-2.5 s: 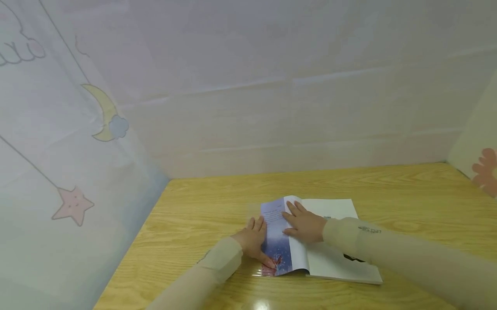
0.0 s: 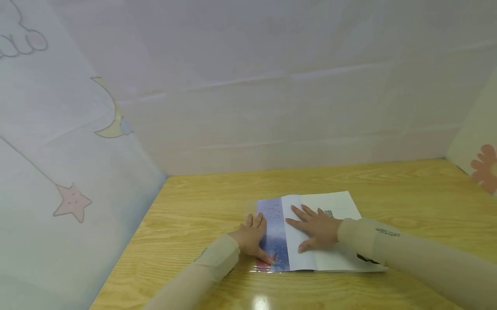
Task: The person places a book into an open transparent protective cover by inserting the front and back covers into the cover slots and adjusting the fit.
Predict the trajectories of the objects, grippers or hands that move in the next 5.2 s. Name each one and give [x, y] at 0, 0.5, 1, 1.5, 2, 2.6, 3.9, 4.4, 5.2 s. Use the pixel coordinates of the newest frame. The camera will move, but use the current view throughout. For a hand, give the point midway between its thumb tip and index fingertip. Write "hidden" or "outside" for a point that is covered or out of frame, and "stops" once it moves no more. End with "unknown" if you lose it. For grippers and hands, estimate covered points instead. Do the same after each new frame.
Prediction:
paperback book with purple cover: [312, 232] [310, 233] [309, 232] [308, 232] [307, 232] [306, 232] [298, 233] stops
transparent plastic book cover: [252, 208] [252, 209] [252, 210] [256, 260] [251, 260] [246, 262] stops

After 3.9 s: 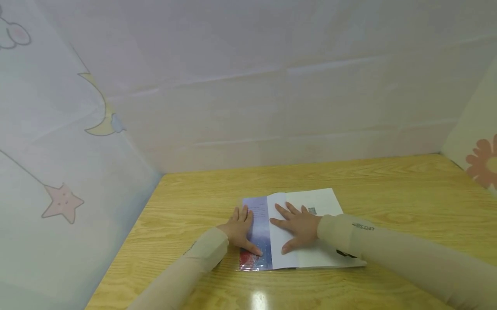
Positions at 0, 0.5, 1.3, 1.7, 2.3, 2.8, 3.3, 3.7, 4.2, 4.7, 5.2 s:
right hand: [280, 236] [280, 239] [276, 239] [278, 223] unknown

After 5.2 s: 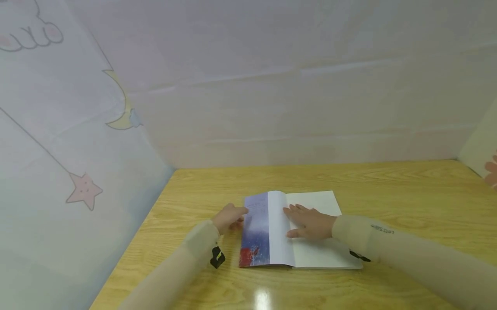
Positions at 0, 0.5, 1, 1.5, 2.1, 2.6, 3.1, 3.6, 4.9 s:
left hand: [246, 212] [251, 215] [249, 214] [249, 209] [253, 213] [256, 221] [253, 226] stops

